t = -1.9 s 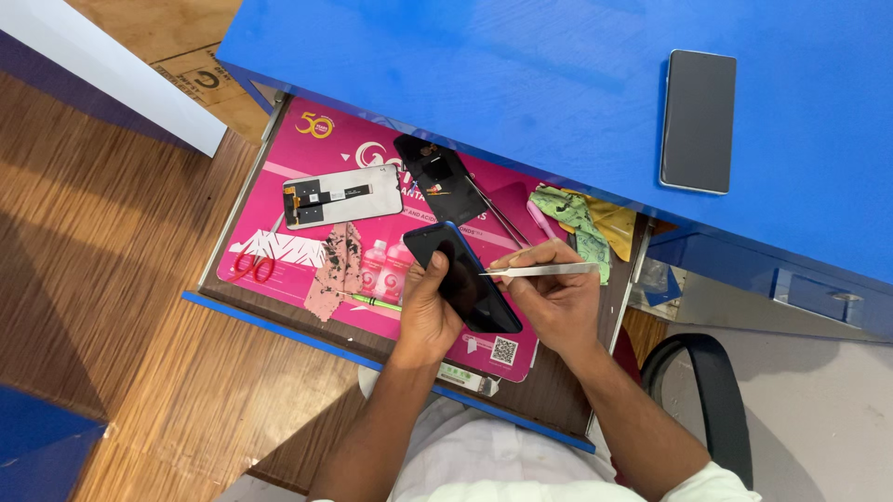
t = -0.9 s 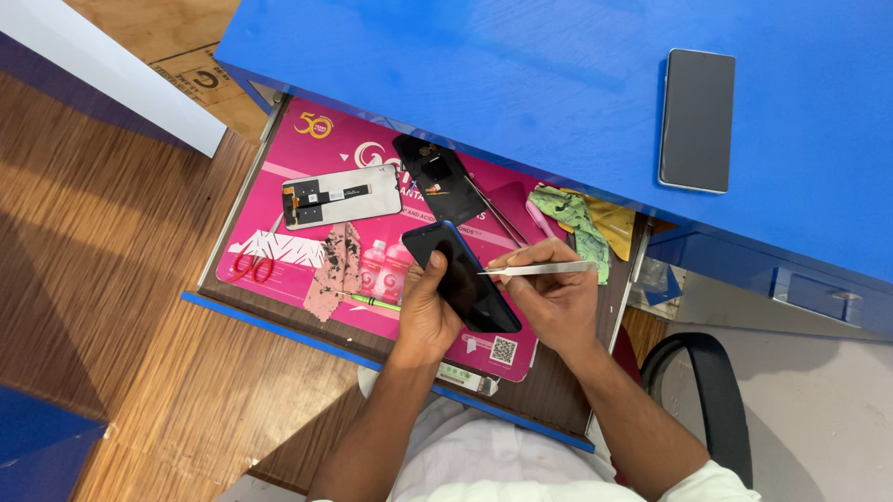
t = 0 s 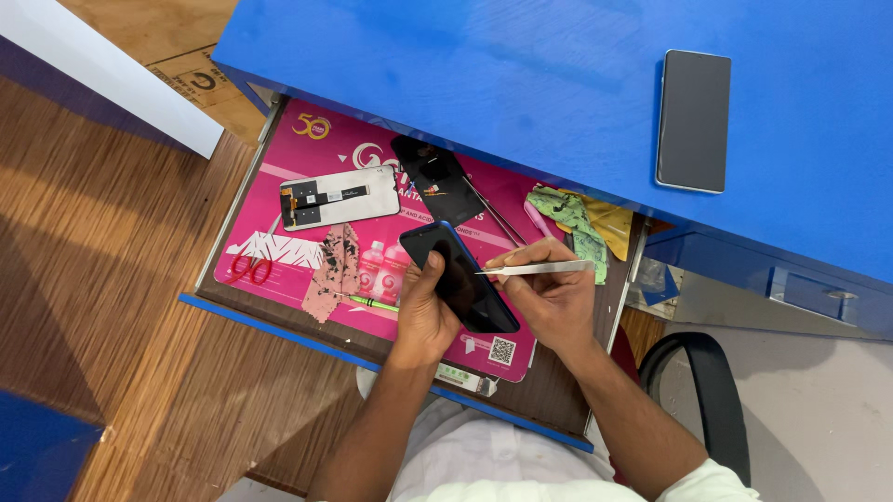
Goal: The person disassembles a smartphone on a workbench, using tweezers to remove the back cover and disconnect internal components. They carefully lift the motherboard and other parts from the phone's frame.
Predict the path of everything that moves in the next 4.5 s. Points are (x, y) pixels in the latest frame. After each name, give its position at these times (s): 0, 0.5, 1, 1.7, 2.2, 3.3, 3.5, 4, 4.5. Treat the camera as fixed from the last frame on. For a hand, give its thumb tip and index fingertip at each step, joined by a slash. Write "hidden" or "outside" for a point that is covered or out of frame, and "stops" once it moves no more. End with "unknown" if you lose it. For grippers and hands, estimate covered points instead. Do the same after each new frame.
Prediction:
blue-framed smartphone: (459, 278) (459, 277) (458, 277) (459, 277) (457, 277) (487, 251) (497, 261) (504, 270) (504, 276)
silver tweezers: (536, 269) (536, 269) (535, 268) (535, 269) (532, 269) (596, 279) (608, 249) (583, 185) (581, 189)
phone motherboard: hidden hidden hidden hidden hidden (488, 201) (503, 214) (519, 225) (522, 233)
left hand: (432, 253)/(445, 242) (431, 253)/(445, 243) (431, 254)/(445, 244) (431, 254)/(445, 243) (428, 254)/(442, 244) (454, 197)/(523, 187) (463, 201)/(545, 214) (476, 206)/(552, 229) (481, 210)/(556, 237)
right hand: (504, 271)/(509, 265) (505, 271)/(509, 264) (504, 272)/(508, 266) (506, 272)/(508, 265) (501, 273)/(505, 266) (551, 278)/(554, 272) (573, 250)/(583, 235) (554, 204)/(553, 194) (554, 214)/(553, 200)

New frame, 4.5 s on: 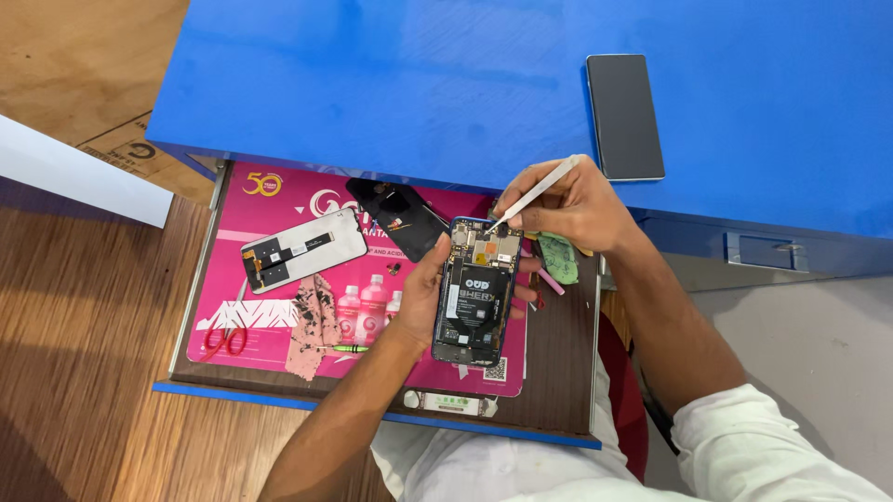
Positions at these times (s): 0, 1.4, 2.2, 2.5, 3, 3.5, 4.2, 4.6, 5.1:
silver tweezers: (533, 194) (539, 199) (531, 200) (534, 205) (533, 205) (575, 210) (545, 235) (540, 242) (540, 219)
phone motherboard: (486, 245) (486, 249) (495, 257) (494, 259) (489, 246) (466, 242) (458, 254) stops
left hand: (441, 231)/(519, 243) (441, 231)/(517, 251) (453, 234)/(524, 257) (453, 237)/(524, 260) (447, 226)/(516, 251) (421, 228)/(477, 210) (416, 230)/(493, 222) (421, 233)/(492, 224) (427, 233)/(492, 228)
right hand: (512, 222)/(509, 209) (515, 225)/(512, 217) (523, 232)/(509, 222) (521, 235)/(512, 225) (517, 233)/(510, 223) (545, 221)/(550, 212) (518, 238)/(518, 228) (515, 239)/(511, 229) (517, 232)/(510, 226)

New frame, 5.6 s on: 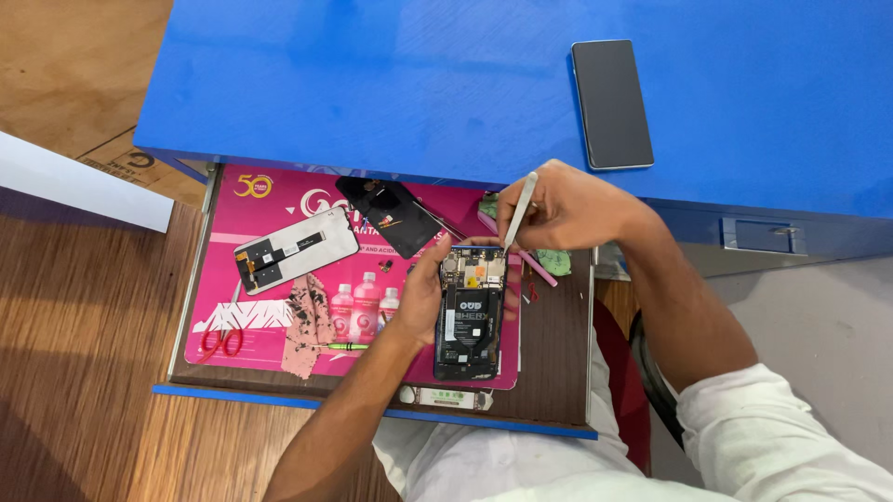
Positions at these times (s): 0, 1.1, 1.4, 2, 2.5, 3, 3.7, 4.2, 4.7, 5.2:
blue-framed smartphone: (470, 312) (465, 299) (465, 296) (466, 298) (462, 292) (463, 292) (456, 286) (445, 280) (431, 273) (430, 268)
silver tweezers: (519, 212) hidden hidden hidden hidden hidden hidden (522, 331) (514, 321) (526, 279)
phone motherboard: (474, 268) (459, 253) (454, 251) (454, 254) (455, 249) (453, 249) (454, 281) (451, 285) (443, 278) (443, 275)
left hand: (446, 235)/(504, 243) (424, 221)/(484, 220) (428, 221)/(478, 225) (437, 224)/(474, 242) (415, 220)/(473, 218) (418, 220)/(472, 217) (424, 225)/(466, 209) (376, 252)/(455, 208) (342, 256)/(428, 202) (348, 265)/(423, 207)
right hand: (520, 243)/(507, 241) (557, 218)/(544, 219) (477, 286)/(467, 261) (464, 287)/(455, 267) (482, 262)/(475, 216) (471, 271)/(477, 229) (487, 297)/(481, 283) (540, 309)/(535, 291) (501, 320)/(478, 309) (529, 297)/(531, 268)

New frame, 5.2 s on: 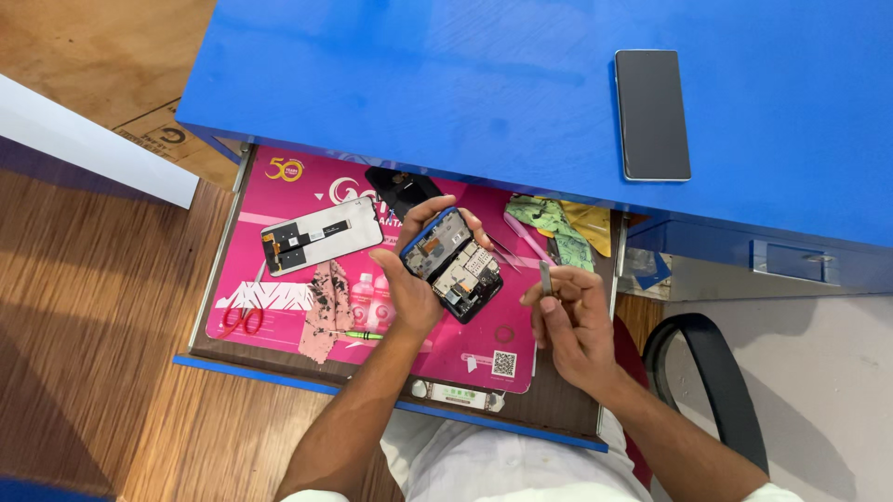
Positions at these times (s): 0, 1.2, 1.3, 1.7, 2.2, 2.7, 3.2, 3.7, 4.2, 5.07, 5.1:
silver tweezers: (546, 283) (545, 275) (543, 275) (519, 302) (498, 306) (497, 301) (490, 296) stops
left hand: (372, 256)/(449, 203) (374, 245)/(441, 198) (372, 245)/(440, 198) (377, 247)/(442, 197) (384, 264)/(441, 201) (381, 262)/(442, 201) (372, 258)/(433, 199) (369, 257)/(428, 201) stops
right hand: (548, 301)/(550, 272) (551, 280)/(551, 297) (548, 284)/(542, 294) (519, 321)/(505, 287) (474, 327)/(471, 299) (475, 323)/(471, 299) (468, 316)/(464, 295) stops

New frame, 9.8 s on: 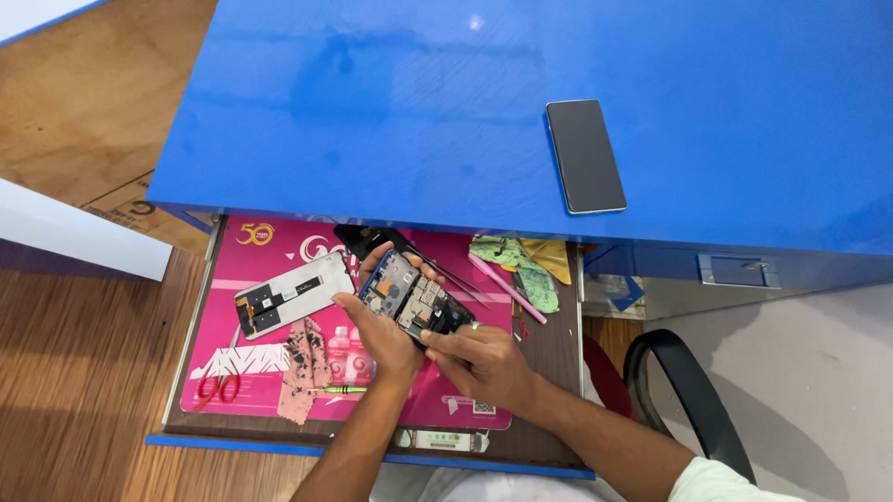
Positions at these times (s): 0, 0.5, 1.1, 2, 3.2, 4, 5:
silver tweezers: (448, 329) (449, 330) (453, 326) (451, 325) (451, 324) (450, 326) (461, 300)
left hand: (331, 297)/(389, 250) (337, 295)/(392, 250) (340, 295)/(395, 247) (346, 290)/(398, 244) (344, 285)/(401, 240) (341, 289)/(401, 242) (377, 275)/(381, 238)
right hand: (432, 355)/(426, 337) (434, 355)/(427, 336) (438, 354)/(431, 333) (437, 348)/(431, 329) (435, 347)/(430, 327) (434, 348)/(432, 330) (465, 317)/(460, 292)

